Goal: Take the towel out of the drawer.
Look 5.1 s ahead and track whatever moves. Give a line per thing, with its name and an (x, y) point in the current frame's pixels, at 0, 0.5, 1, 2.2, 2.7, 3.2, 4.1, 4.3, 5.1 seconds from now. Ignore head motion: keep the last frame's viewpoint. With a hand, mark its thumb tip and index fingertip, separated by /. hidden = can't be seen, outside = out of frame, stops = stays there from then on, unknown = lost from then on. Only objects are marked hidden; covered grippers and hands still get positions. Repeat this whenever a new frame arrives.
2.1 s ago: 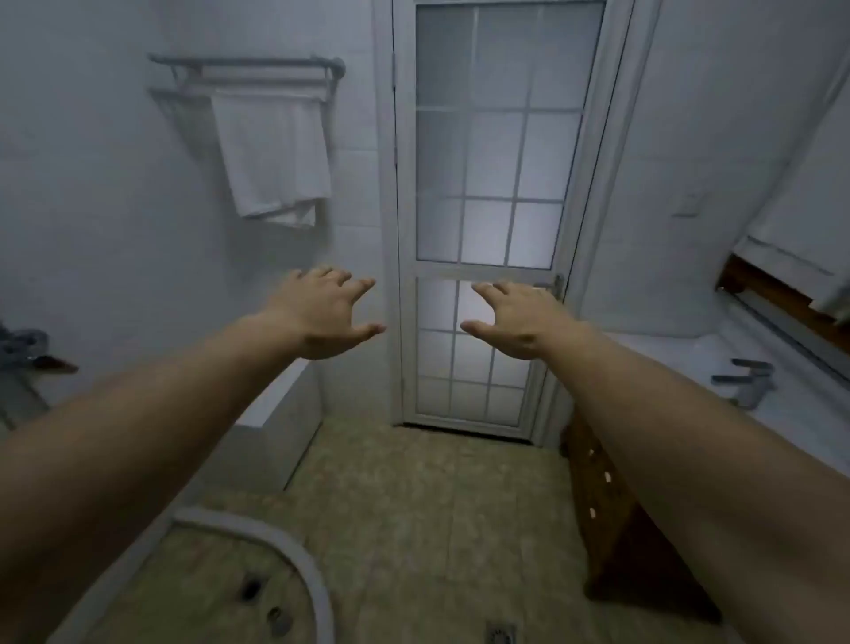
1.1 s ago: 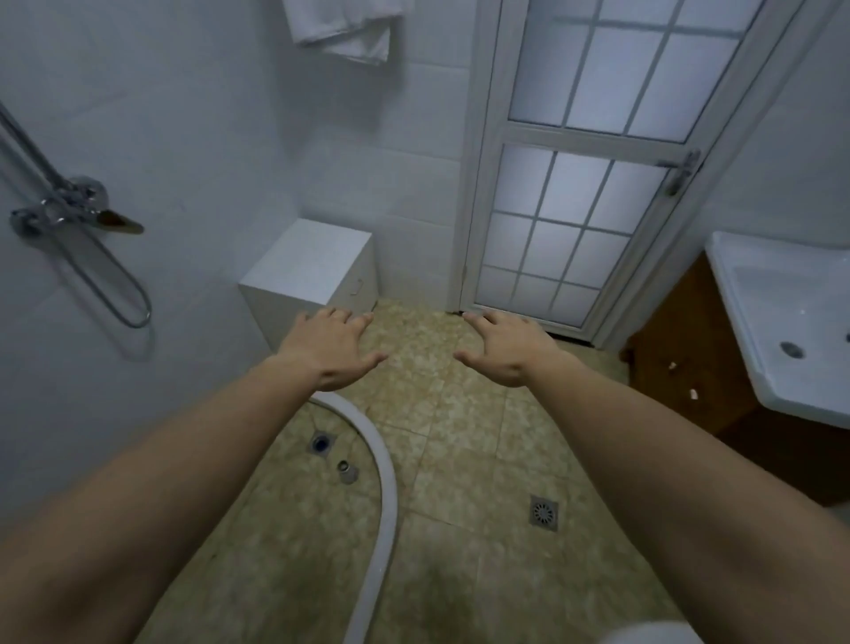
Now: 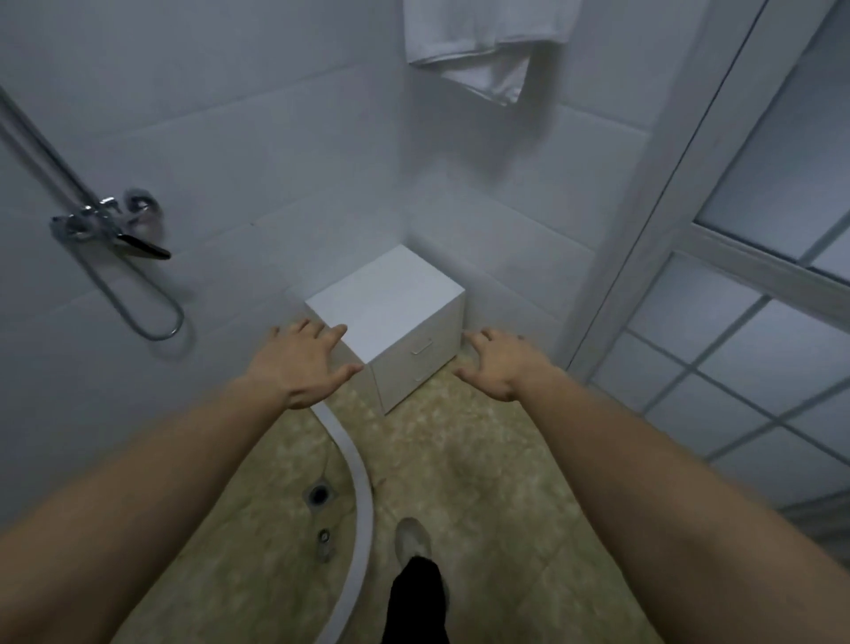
white top drawer: (421, 344) (421, 344) (421, 344) (422, 339) (437, 352) (436, 344) stops
white hand towel: hidden hidden hidden hidden (432, 322) (432, 322) (443, 349) (441, 335) (401, 296)
left hand: (360, 360)/(341, 320) (373, 258)/(354, 243) (391, 268)/(368, 264) (401, 330)/(385, 318) (408, 332)/(391, 322) (428, 339)/(417, 328) (437, 359)/(431, 348) (433, 343)/(429, 334) (390, 307)/(377, 289)
right hand: (452, 367)/(468, 329) (425, 267)/(430, 245) (424, 289)/(420, 276) (412, 363)/(416, 352) (440, 385)/(438, 371) (444, 340)/(437, 327) (450, 356)/(434, 343) (445, 343)/(432, 328) (412, 310)/(402, 289)

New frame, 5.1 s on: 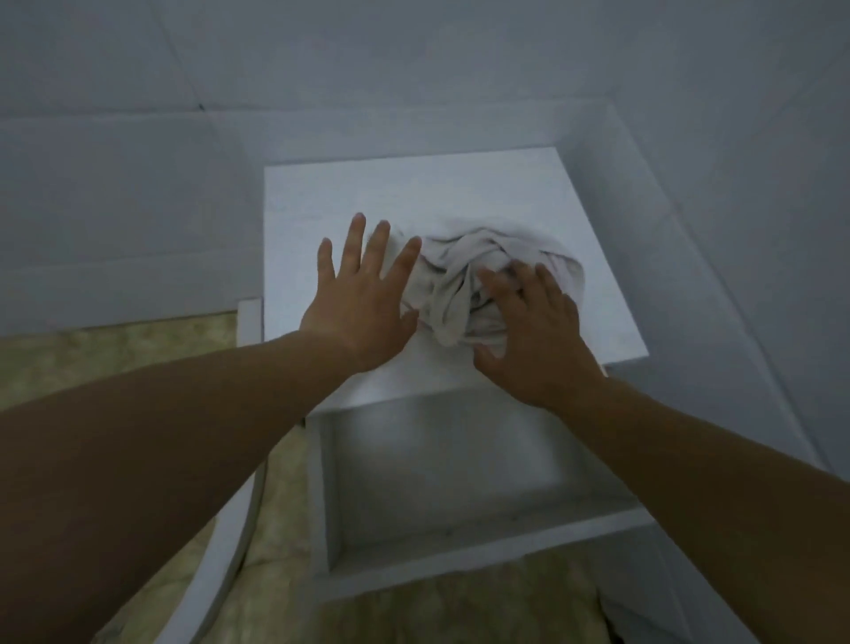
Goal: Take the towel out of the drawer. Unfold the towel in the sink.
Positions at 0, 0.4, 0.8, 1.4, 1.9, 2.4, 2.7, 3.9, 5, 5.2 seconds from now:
white top drawer: (471, 485) (471, 485) (474, 489) (463, 409) (449, 411) (449, 411) (449, 411) (449, 411) hidden hidden
left hand: (420, 303)/(409, 231) (422, 329)/(404, 258) (406, 356)/(384, 301) (404, 352)/(387, 297) (401, 350)/(391, 298) (470, 284)/(439, 211) (482, 291)/(450, 246) unknown
right hand: (471, 350)/(484, 269) (468, 596)/(462, 460) (471, 559)/(461, 435) (447, 425)/(481, 326) (462, 388)/(487, 325) (457, 314)/(486, 220) (472, 299)/(483, 235) unknown

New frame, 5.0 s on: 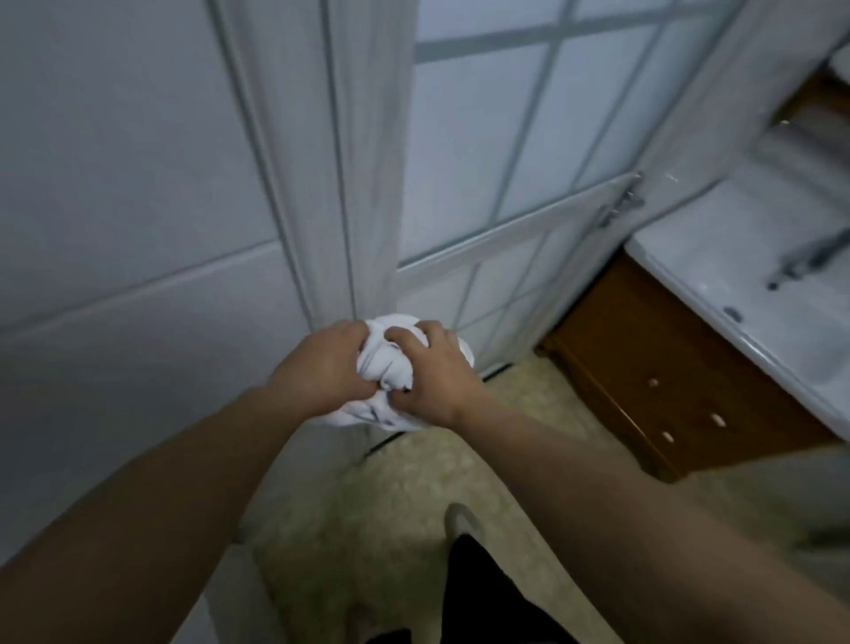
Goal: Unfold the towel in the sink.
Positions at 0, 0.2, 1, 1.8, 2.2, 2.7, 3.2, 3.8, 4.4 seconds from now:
white hand towel: (385, 372) (478, 360) (734, 328) (849, 280) outside (799, 290) (760, 310) (781, 309) outside
left hand: (383, 381)/(375, 356) (475, 367)/(469, 340) (754, 332)/(766, 290) outside outside (796, 274)/(789, 264) (762, 300)/(758, 289) (790, 301)/(792, 290) outside
right hand: (393, 394)/(392, 340) (483, 382)/(491, 327) (739, 340)/(757, 295) outside outside (819, 306)/(836, 298) (785, 316)/(785, 315) (812, 310)/(804, 309) outside

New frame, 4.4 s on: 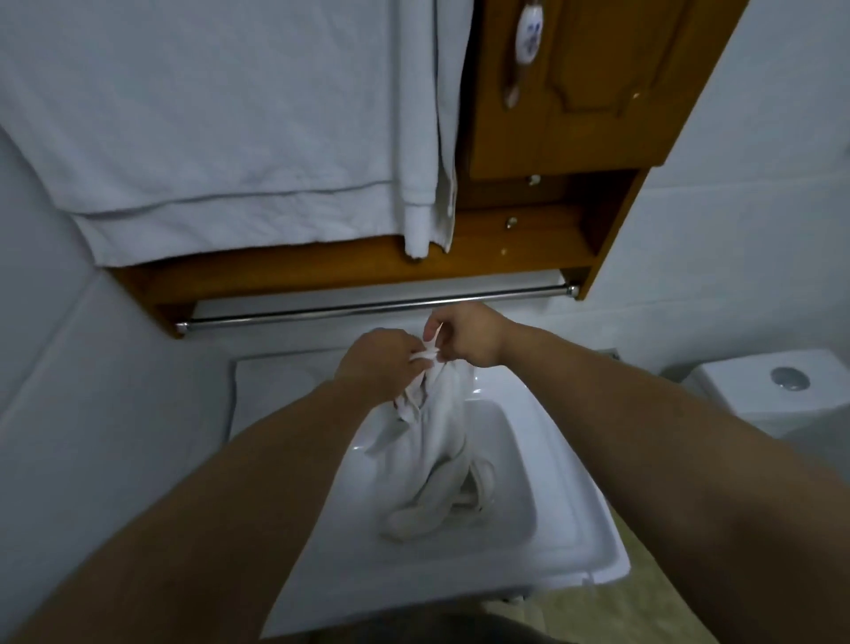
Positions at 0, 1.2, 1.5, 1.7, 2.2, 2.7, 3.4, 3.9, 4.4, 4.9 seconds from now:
white hand towel: (433, 428) (413, 387) (404, 390) (394, 381) (364, 327) (366, 327) (366, 346) (374, 383) (376, 387) (330, 361)
left hand: (431, 356)/(420, 354) (408, 286)/(386, 303) (376, 274)/(374, 282) (366, 266)/(359, 279) (296, 238)/(292, 251) (251, 233)/(247, 244) (176, 264)/(178, 272) (342, 297)/(350, 256) (329, 279)/(336, 287) (259, 288)/(283, 294)
right hand: (443, 360)/(429, 344) (412, 282)/(396, 260) (388, 287)/(391, 265) (384, 283)/(386, 270) (434, 275)/(427, 275) (475, 265)/(471, 266) (530, 292)/(530, 296) (371, 276)/(376, 289) (383, 297)/(376, 292) (400, 273)/(403, 282)

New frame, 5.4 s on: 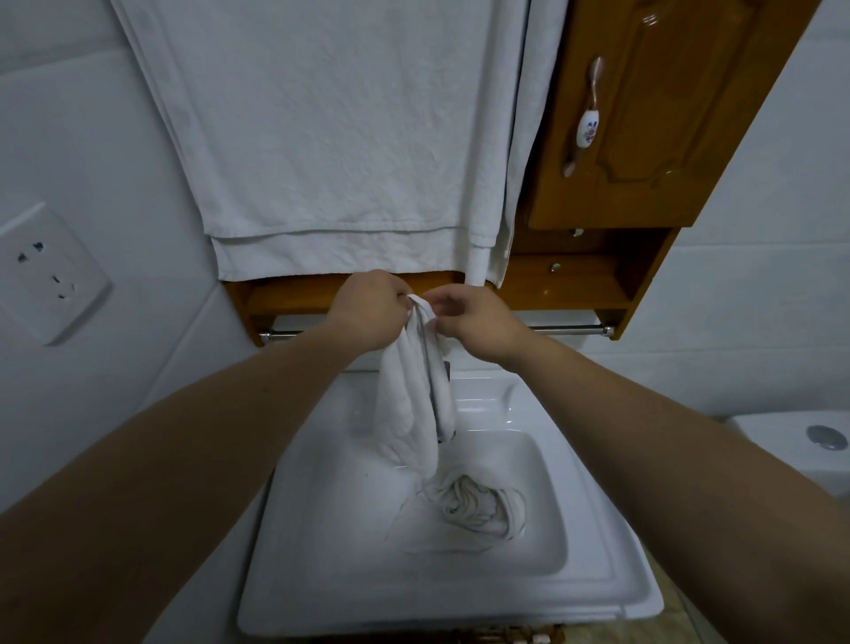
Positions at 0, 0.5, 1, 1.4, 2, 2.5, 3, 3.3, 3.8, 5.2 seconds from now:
white hand towel: (413, 385) (407, 383) (421, 383) (419, 366) (423, 388) (425, 370) (429, 352) (432, 363) (416, 409) (419, 408)
left hand: (405, 290)/(410, 298) (409, 288)/(414, 297) (393, 289)/(396, 296) (391, 293)/(391, 306) (424, 296)/(419, 277) (415, 297)/(412, 312) (366, 311)/(360, 320) (370, 318)/(362, 324) (408, 325)/(409, 332) (421, 321)/(421, 312)
right hand: (430, 324)/(424, 302) (415, 325)/(435, 297) (444, 327)/(419, 325) (458, 289)/(456, 292) (421, 304)/(417, 302) (446, 280)/(437, 295) (481, 265)/(469, 278) (479, 287)/(474, 293) (422, 344)/(405, 338) (436, 319)/(435, 321)

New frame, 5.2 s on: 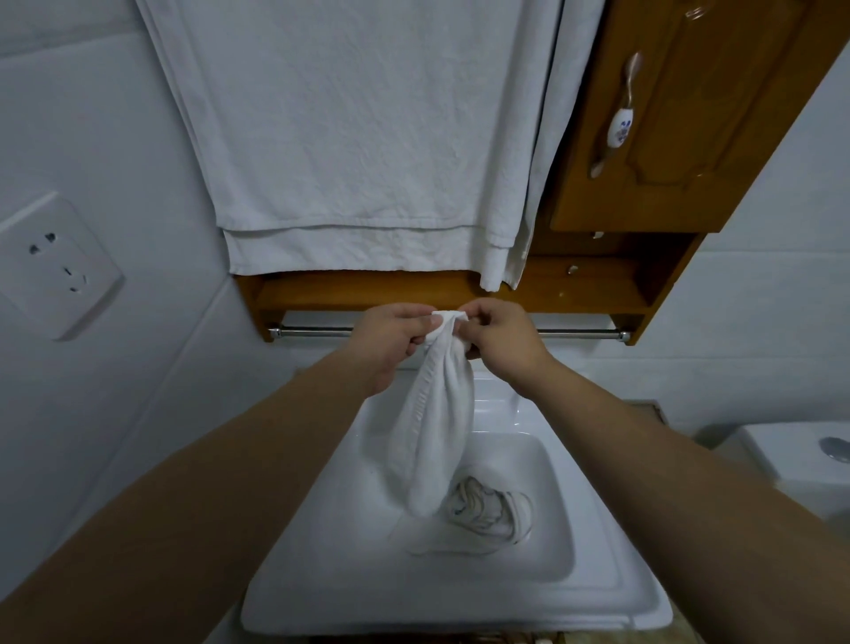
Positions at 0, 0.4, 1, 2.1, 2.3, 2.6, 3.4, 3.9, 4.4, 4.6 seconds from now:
white hand towel: (434, 412) (445, 410) (434, 409) (451, 418) (458, 420) (477, 421) (488, 419) (498, 402) (495, 404) (490, 405)
left hand: (439, 322)/(438, 313) (442, 325)/(442, 320) (448, 322)/(450, 319) (447, 366)/(460, 361) (452, 379)/(464, 375) (450, 386)/(459, 386) (459, 392)/(471, 387) (504, 403)/(493, 379) (468, 398)/(466, 400) (451, 392)/(451, 380)
right hand: (454, 322)/(453, 323) (454, 321)/(461, 315) (445, 328)/(451, 327) (454, 330)/(447, 326) (462, 318)/(456, 314) (477, 306)/(471, 305) (496, 301)/(490, 301) (494, 298)/(486, 294) (494, 290)/(488, 286) (497, 281)/(490, 278)

